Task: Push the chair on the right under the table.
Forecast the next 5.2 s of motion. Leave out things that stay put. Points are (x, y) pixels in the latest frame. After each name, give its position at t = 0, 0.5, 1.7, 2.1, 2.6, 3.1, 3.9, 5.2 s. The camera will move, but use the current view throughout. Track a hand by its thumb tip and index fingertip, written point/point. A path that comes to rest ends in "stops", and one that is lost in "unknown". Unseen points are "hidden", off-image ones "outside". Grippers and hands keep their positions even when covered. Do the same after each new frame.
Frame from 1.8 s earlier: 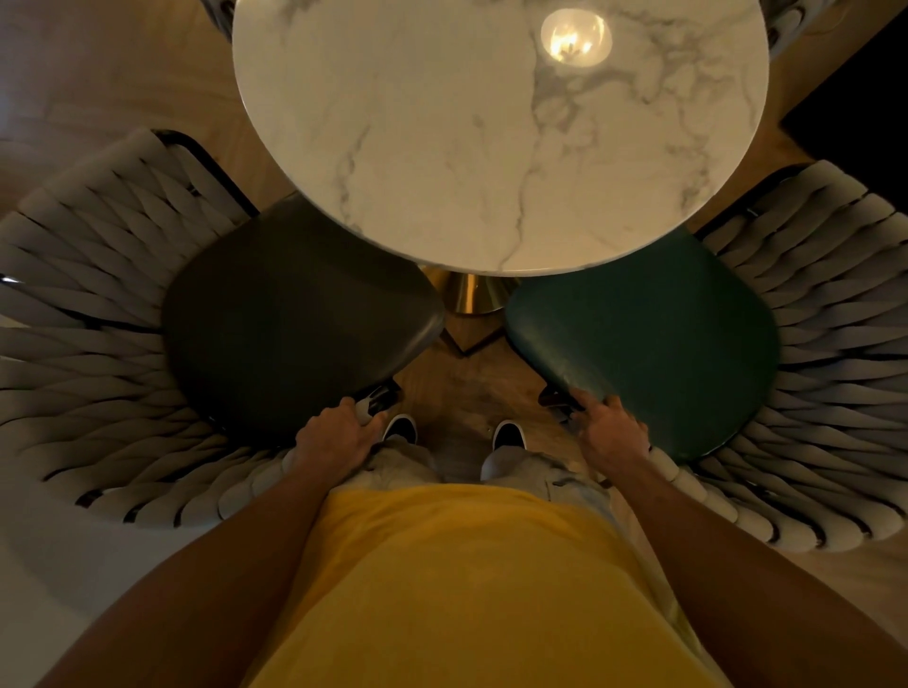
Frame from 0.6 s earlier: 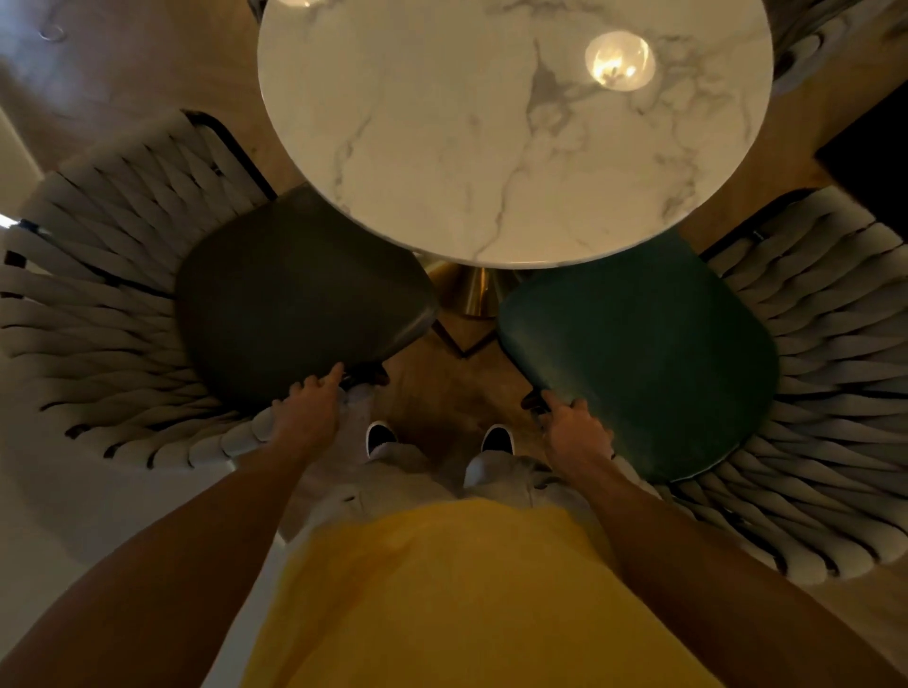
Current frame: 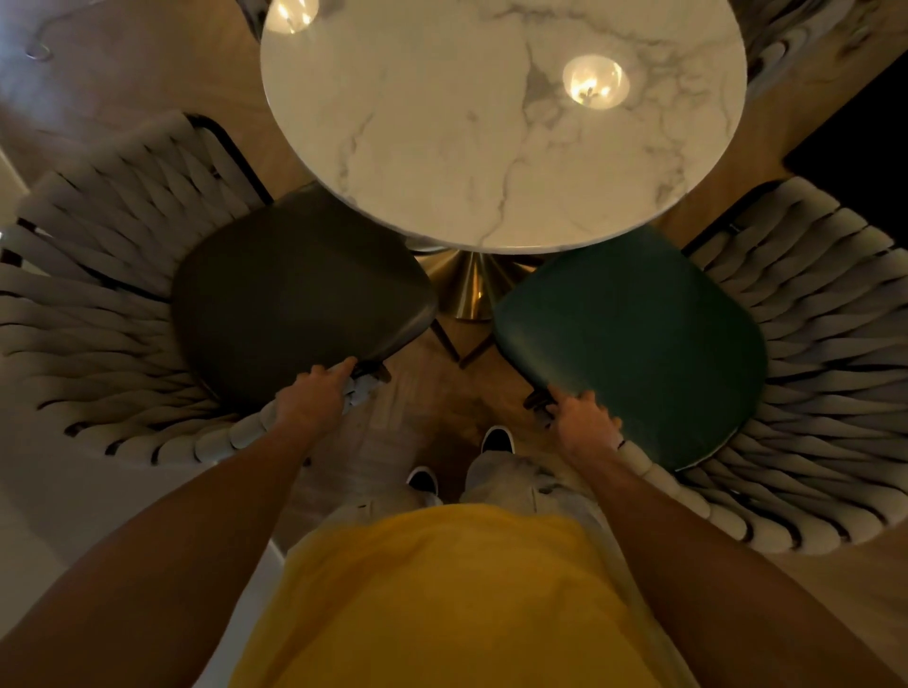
woven chair with dark olive seat: (231, 298) (229, 295) (210, 314) outside stops
left hand: (338, 401)/(348, 354) (337, 401)/(349, 353) (359, 415)/(363, 379) (456, 454)/(464, 439) (747, 638)/(750, 622) outside outside (880, 175)/(849, 172)
right hand: (551, 407)/(551, 388) (549, 400)/(552, 379) (544, 422)/(550, 398) (631, 515)/(640, 480) outside outside outside outside

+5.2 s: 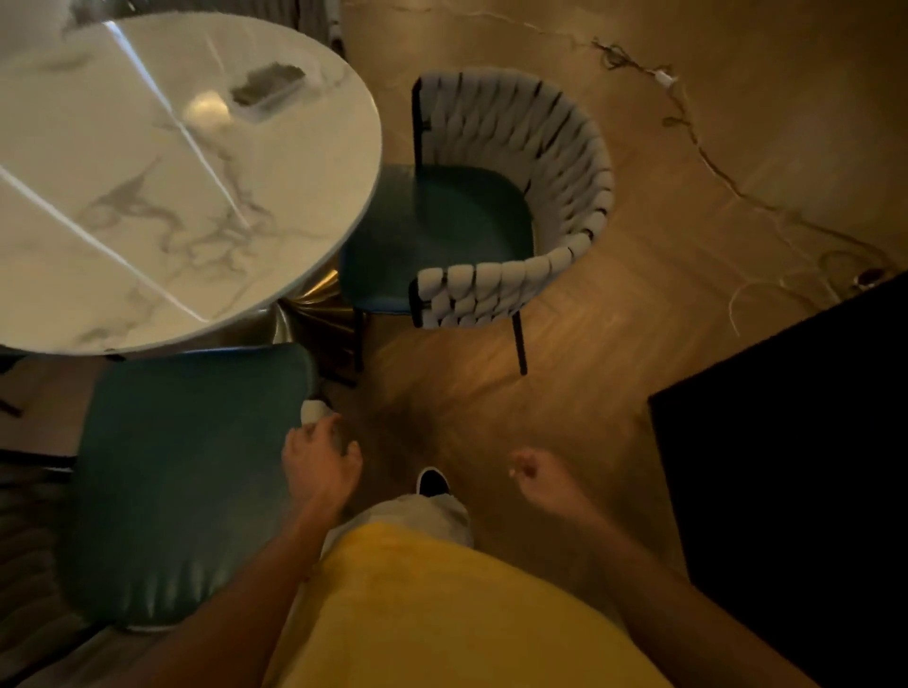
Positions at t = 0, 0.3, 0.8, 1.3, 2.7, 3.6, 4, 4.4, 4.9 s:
woven chair with green seat: (163, 496) (172, 498) (172, 528) (167, 527) (159, 535) (157, 539) (147, 541) (257, 425) (257, 425)
woven chair with green seat: (475, 220) (475, 220) (486, 184) (482, 192) (489, 228) stops
left hand: (352, 446)/(338, 425) (332, 416)/(292, 409) (330, 414)/(301, 398) (323, 423)/(295, 393) (328, 457)/(295, 428) (332, 453)/(293, 429) (330, 451)/(293, 424) (387, 392)/(363, 353) (515, 353)/(514, 329)
right hand: (514, 473)/(512, 459) (479, 357)/(471, 351) (468, 281)/(440, 263) (473, 288)/(448, 262) (475, 316)/(454, 290) (476, 313)/(454, 290) (478, 319)/(457, 286) (495, 328)/(482, 305) (629, 357)/(624, 359)

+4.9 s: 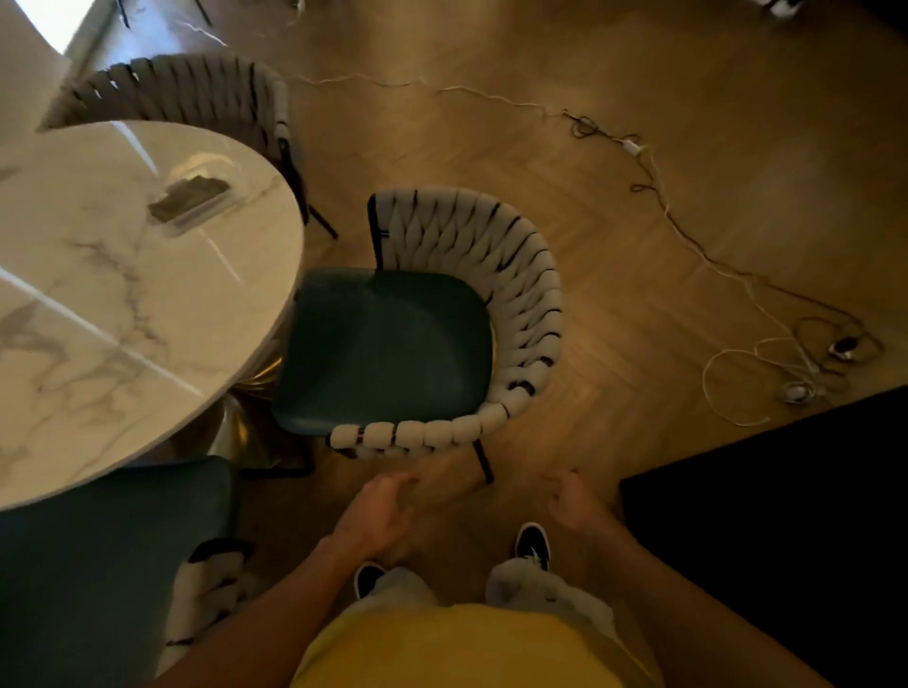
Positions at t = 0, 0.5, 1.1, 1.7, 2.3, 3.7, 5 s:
woven chair with green seat: (418, 333) (418, 333) (418, 333) (418, 333) (418, 333) (429, 338) (438, 350)
left hand: (414, 506)/(418, 471) (552, 451)/(548, 428) (553, 310)/(547, 296) (503, 248)/(493, 245) (509, 163)/(492, 165) (374, 190)/(377, 205) (377, 189)/(367, 211)
right hand: (549, 498)/(548, 495) (655, 447)/(647, 438) (603, 300)/(593, 301) (565, 229)/(552, 226) (530, 124)/(516, 127) (303, 103)/(292, 110) (287, 121)/(275, 128)

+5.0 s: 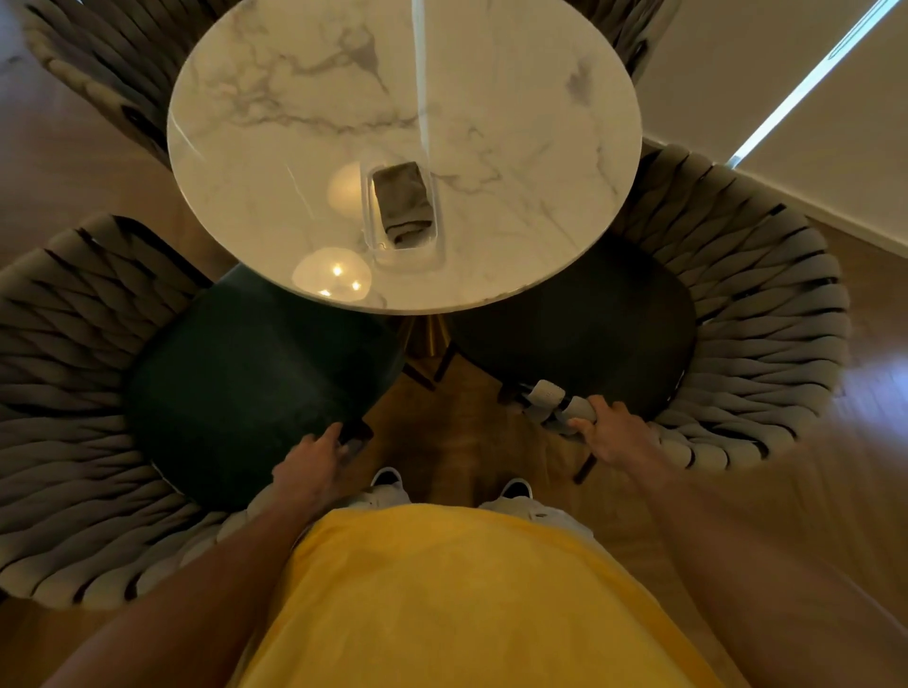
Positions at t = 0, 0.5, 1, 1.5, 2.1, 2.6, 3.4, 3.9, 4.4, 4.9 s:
woven chair with green seat: (191, 404) (193, 404) (195, 399) (197, 407) (198, 405) (195, 407) (239, 368) stops
left hand: (350, 456)/(337, 421) (349, 455)/(338, 423) (359, 446)/(350, 425) (357, 442)/(351, 422) (355, 443)/(348, 418) (358, 445)/(345, 416) (390, 481)/(390, 447) (586, 602)/(585, 564) (802, 615)/(792, 585) outside
right hand: (571, 420)/(584, 406) (586, 418)/(605, 411) (589, 423)/(608, 416) (582, 430)/(603, 423) (582, 433)/(603, 423) (583, 432)/(604, 423) (543, 511)/(562, 489) (713, 676)/(717, 639) outside/(877, 683) outside

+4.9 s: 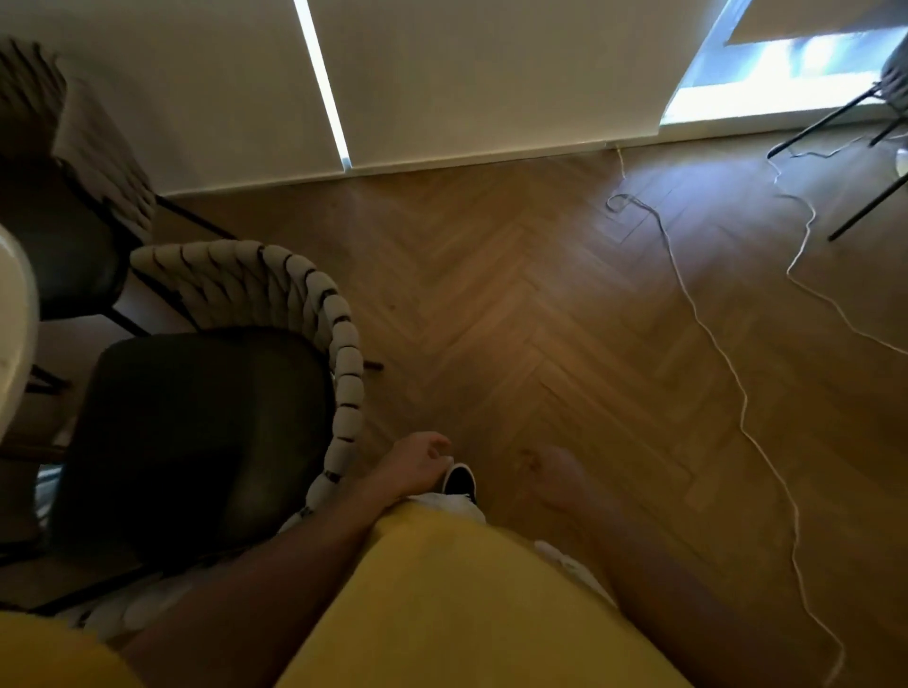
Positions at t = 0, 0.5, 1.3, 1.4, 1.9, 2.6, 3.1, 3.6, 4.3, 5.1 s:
woven chair with dark olive seat: (57, 199) (57, 199) (57, 199) (57, 199) (57, 199) outside outside outside outside outside
woven chair with dark olive seat: (213, 426) (213, 426) (213, 426) (213, 426) (220, 420) (245, 411) stops
left hand: (451, 456)/(447, 441) (442, 323)/(434, 321) (292, 197)/(267, 192) (257, 207)/(226, 206) (186, 243)/(147, 248) (172, 236)/(148, 254) (180, 241)/(154, 270) stops
right hand: (520, 462)/(520, 454) (514, 296)/(513, 297) (372, 148)/(369, 156) (344, 143)/(341, 151) (213, 146)/(212, 153) (77, 147)/(46, 154) (61, 151)/(47, 169) (59, 148)/(46, 167) (59, 150)/(45, 166) (65, 156)/(49, 171)

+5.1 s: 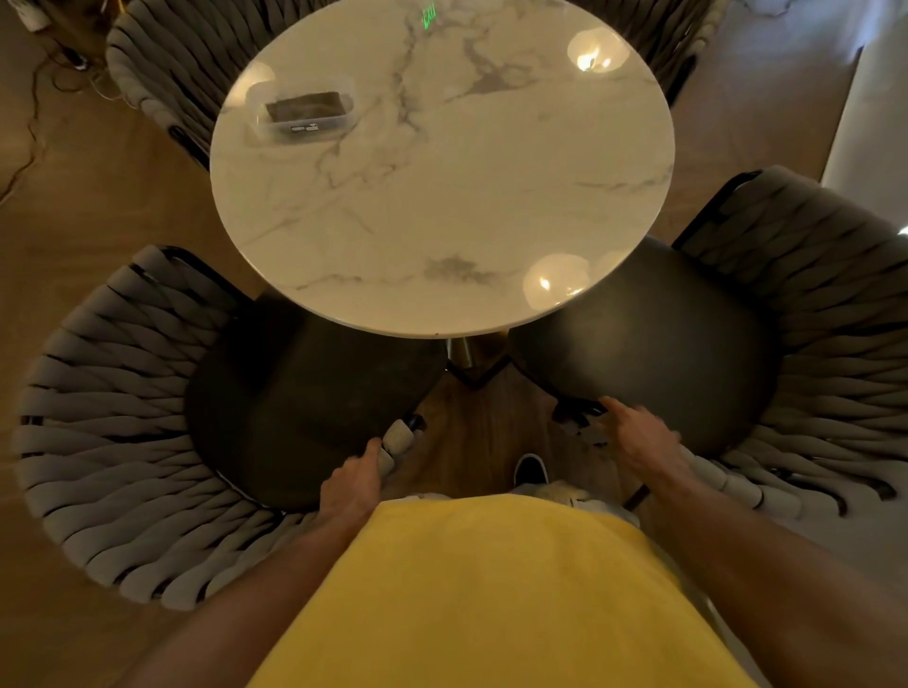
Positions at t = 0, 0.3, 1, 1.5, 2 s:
woven chair with dark olive seat: (717, 348) (719, 347) (716, 343) (715, 343) (695, 362)
left hand: (385, 480)/(378, 438) (395, 473)/(387, 418) (397, 477)/(383, 425) (395, 475)/(384, 425) (376, 480)/(376, 445)
right hand: (603, 424)/(602, 397) (606, 421)/(604, 395) (607, 420)/(602, 396) (605, 424)/(602, 399) (516, 435)/(516, 420)

